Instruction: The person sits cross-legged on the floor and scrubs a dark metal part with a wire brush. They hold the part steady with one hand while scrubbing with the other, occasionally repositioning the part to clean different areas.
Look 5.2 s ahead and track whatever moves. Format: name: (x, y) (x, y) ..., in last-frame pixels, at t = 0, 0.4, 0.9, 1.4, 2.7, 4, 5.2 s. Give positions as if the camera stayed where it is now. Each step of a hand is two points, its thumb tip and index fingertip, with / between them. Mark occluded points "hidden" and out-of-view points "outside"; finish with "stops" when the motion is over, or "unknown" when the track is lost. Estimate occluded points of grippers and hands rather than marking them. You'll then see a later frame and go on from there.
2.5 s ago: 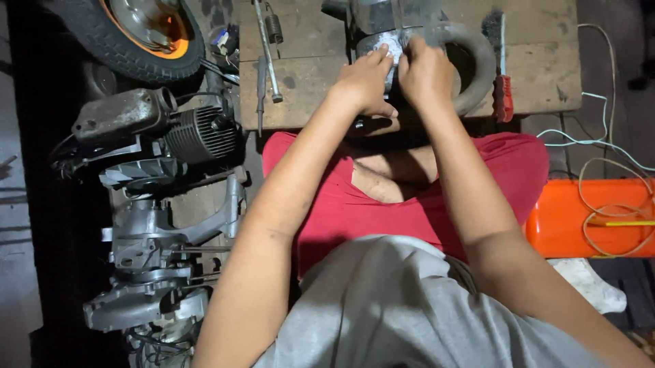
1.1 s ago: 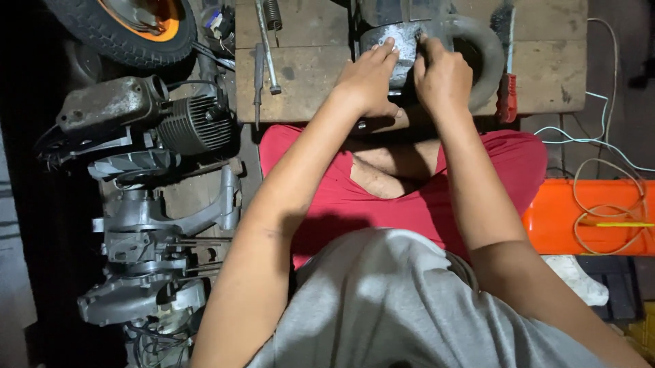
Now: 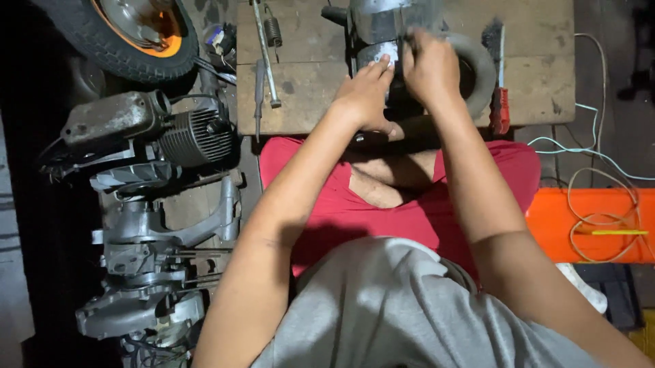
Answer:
small dark piece of sandpaper: (408, 39) (399, 34) (404, 10) (397, 36) (396, 37) (386, 15) (384, 27)
left hand: (391, 135)/(389, 65) (386, 130)/(385, 73) (388, 130)/(387, 69) (385, 130)/(386, 66) (385, 130)/(380, 73) (385, 127)/(378, 80) (386, 128)/(382, 73)
right hand: (409, 46)/(408, 36) (400, 44)/(400, 39) (405, 16)/(404, 7) (399, 46)/(398, 42) (397, 47)/(396, 41) (393, 41)/(391, 16) (386, 49)/(390, 27)

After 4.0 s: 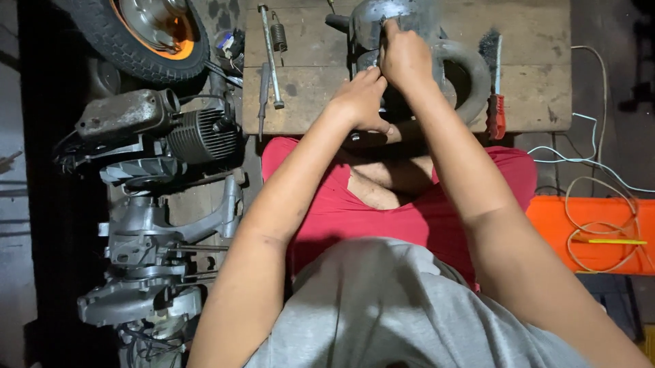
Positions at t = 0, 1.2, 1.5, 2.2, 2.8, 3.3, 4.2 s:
small dark piece of sandpaper: (386, 24) (384, 34) (384, 34) (382, 39) (378, 17) (379, 24) (373, 47)
right hand: (392, 48)/(391, 25) (386, 56)/(390, 34) (386, 54)/(391, 33) (388, 60)/(393, 47) (382, 34)/(386, 22) (384, 43)/(388, 33) (378, 57)/(380, 52)

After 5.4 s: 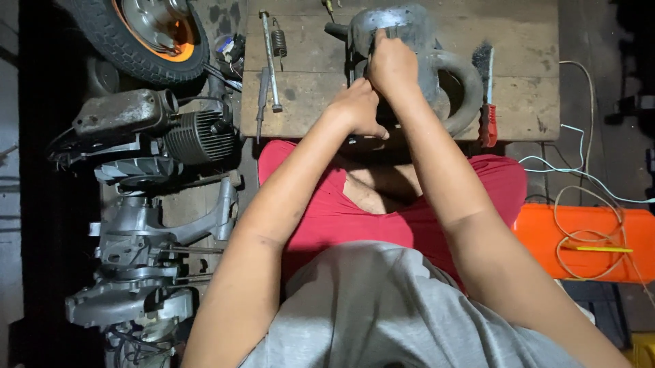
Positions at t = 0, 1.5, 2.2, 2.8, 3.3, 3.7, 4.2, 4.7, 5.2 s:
small dark piece of sandpaper: (376, 36) (375, 35) (374, 34) (376, 34) (376, 34) (374, 38) (378, 52) (374, 33) (384, 34)
right hand: (383, 55)/(385, 42) (382, 54)/(385, 41) (383, 54)/(385, 39) (384, 55)/(386, 36) (382, 52)/(386, 36) (382, 55)/(383, 48) (378, 71)/(387, 71) (380, 46)/(383, 42) (385, 43)/(387, 39)

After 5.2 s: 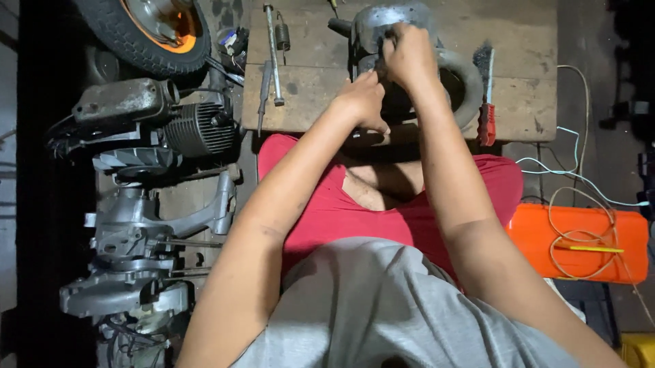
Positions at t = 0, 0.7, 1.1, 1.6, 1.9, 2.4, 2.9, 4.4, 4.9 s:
small dark piece of sandpaper: (391, 33) (392, 33) (390, 36) (386, 35) (388, 46) (398, 42) stops
left hand: (383, 133)/(374, 93) (383, 132)/(382, 81) (384, 137)/(381, 85) (384, 136)/(380, 88) (382, 133)/(379, 84) (382, 134)/(381, 79) stops
right hand: (391, 42)/(394, 38) (394, 43)/(397, 39) (391, 51)/(395, 37) (389, 49)/(392, 47) (388, 56)/(395, 53) (396, 60)/(403, 40) (398, 60)/(407, 41) (396, 60)/(400, 44) (396, 58)/(399, 42)

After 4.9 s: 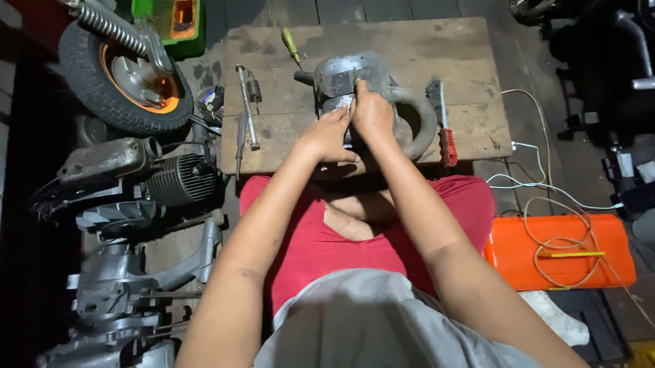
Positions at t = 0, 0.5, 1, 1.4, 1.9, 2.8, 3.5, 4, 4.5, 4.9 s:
small dark piece of sandpaper: (357, 81) (357, 80) (358, 80) (358, 80) (355, 78) (353, 84) (358, 99) (351, 81) (358, 100) (354, 76)
right hand: (357, 99)/(359, 85) (359, 98)/(361, 88) (358, 97)/(361, 86) (357, 97)/(361, 88) (355, 97)/(358, 88) (356, 95)/(358, 85) (361, 110)/(362, 106) (354, 96)/(357, 83) (361, 108)/(363, 103) (355, 90)/(357, 73)

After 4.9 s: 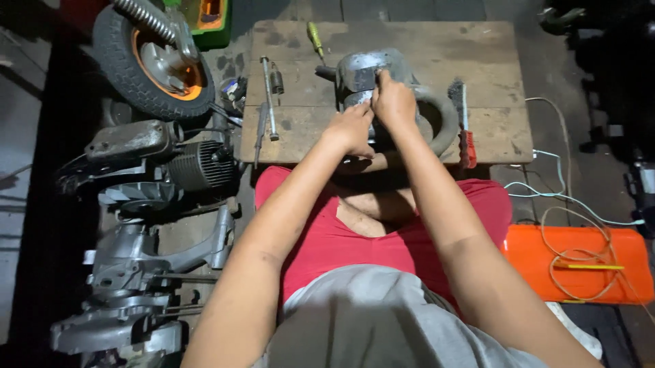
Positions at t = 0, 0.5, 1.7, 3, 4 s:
small dark piece of sandpaper: (379, 75) (381, 74) (377, 79) (378, 75) (378, 91)
right hand: (379, 89)/(382, 73) (381, 86)/(385, 73) (375, 90)/(379, 80) (378, 88)/(381, 79) (379, 102)/(379, 95)

